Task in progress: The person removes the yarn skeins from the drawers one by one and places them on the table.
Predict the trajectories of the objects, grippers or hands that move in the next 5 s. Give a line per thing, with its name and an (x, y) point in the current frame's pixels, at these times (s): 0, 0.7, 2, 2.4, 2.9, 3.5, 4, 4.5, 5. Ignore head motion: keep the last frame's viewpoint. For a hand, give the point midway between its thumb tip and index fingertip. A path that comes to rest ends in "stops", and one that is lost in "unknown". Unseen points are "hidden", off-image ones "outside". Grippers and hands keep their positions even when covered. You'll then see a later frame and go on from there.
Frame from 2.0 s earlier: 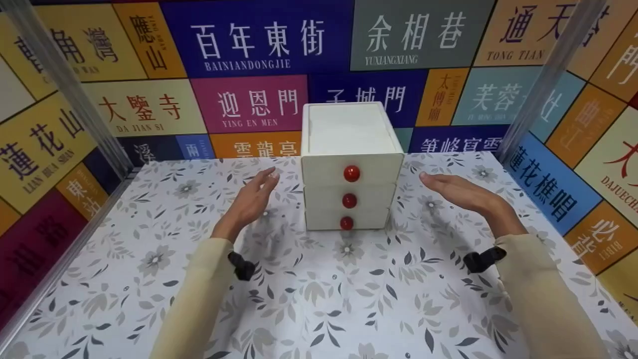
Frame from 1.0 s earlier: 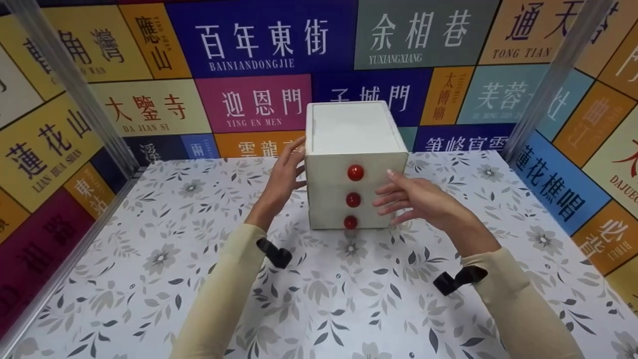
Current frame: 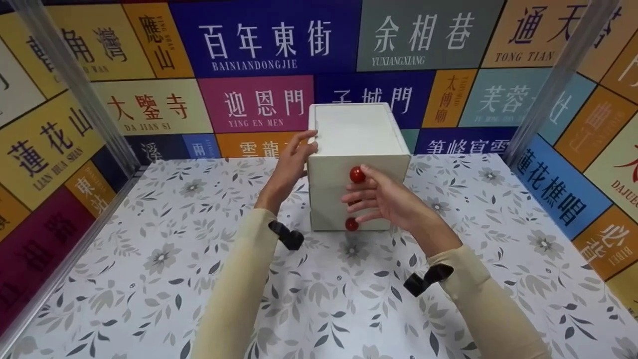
white top drawer with red knob: (358, 171) (358, 171) (360, 179) (362, 184) (364, 190) (366, 198) (367, 204) (368, 208) (369, 213)
right hand: (360, 172) (359, 172) (363, 187) (363, 197) (365, 209) (366, 225) (368, 236) (369, 248) (369, 261)

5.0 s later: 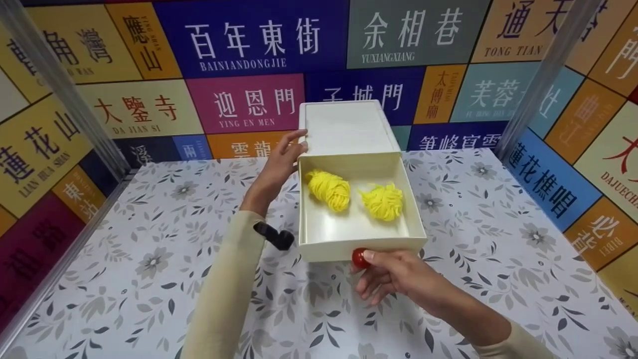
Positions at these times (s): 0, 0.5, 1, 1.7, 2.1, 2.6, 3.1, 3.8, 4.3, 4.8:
oblong yellow yarn skein: (329, 189) (329, 189) (329, 189) (329, 189) (329, 189) (329, 189) (329, 192) (332, 187) (347, 161) (373, 148)
right hand: (362, 260) (370, 267) (377, 249) (358, 188) (343, 176) (335, 169) (330, 182) (336, 178) (353, 151) (381, 137)

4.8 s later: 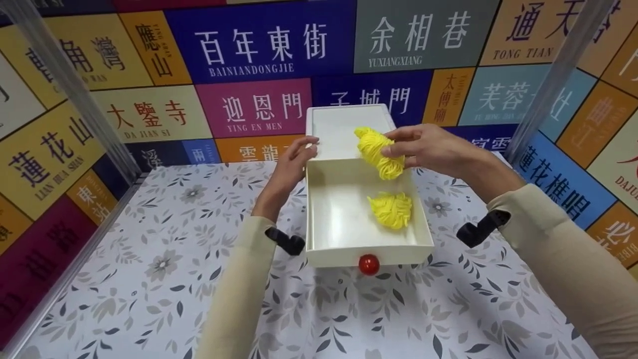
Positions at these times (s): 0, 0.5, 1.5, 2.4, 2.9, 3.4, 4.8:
oblong yellow yarn skein: (380, 153) (404, 129) (431, 147) (429, 197) (429, 202) (433, 206) (433, 206)
right hand: (388, 141) (411, 121) (439, 139) (436, 189) (438, 191) (449, 169) (399, 156)

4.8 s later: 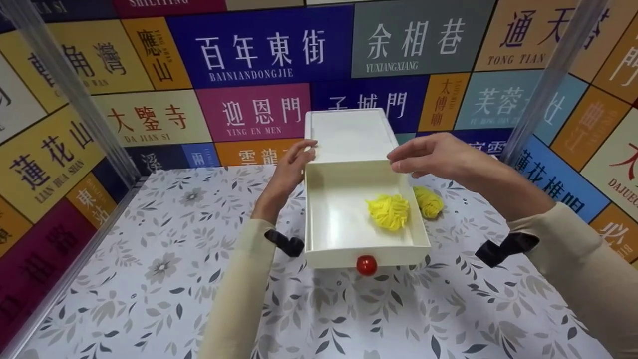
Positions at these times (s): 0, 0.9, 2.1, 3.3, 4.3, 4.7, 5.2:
round yellow yarn skein: (389, 211) (389, 211) (380, 202) (430, 155) (459, 168) (466, 180) (465, 196)
right hand: (396, 158) (378, 200) (380, 198) (432, 147) (466, 158) (476, 171) (473, 187)

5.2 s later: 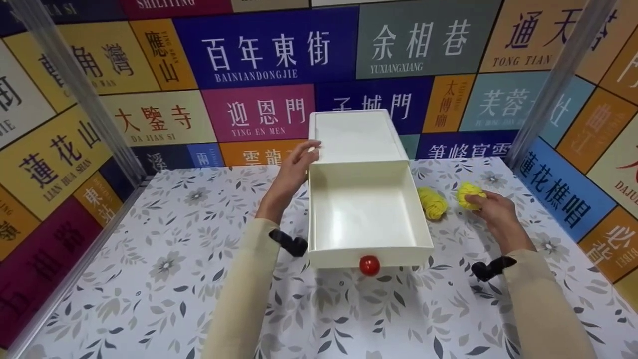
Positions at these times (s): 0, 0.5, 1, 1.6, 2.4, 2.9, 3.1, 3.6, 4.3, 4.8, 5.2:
right hand: (478, 188) (482, 196) (481, 177) (459, 170) (430, 205) (394, 258) (386, 271) (371, 273) (367, 265) (368, 256) (366, 244)

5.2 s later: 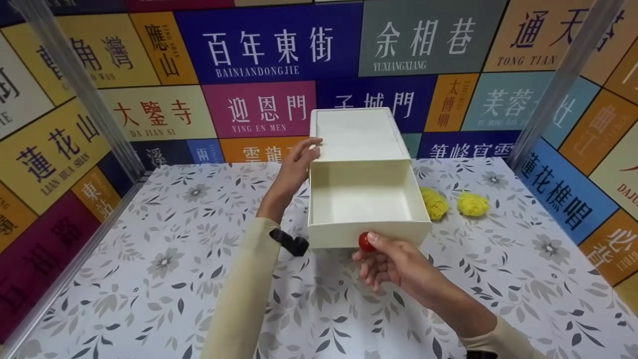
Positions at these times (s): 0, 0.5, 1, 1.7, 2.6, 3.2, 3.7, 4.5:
white top drawer with red knob: (368, 206) (366, 200) (364, 194) (362, 185) (360, 179) stops
right hand: (367, 243) (365, 232) (364, 217) (362, 198) (360, 182) (360, 177) (361, 178) (372, 201)

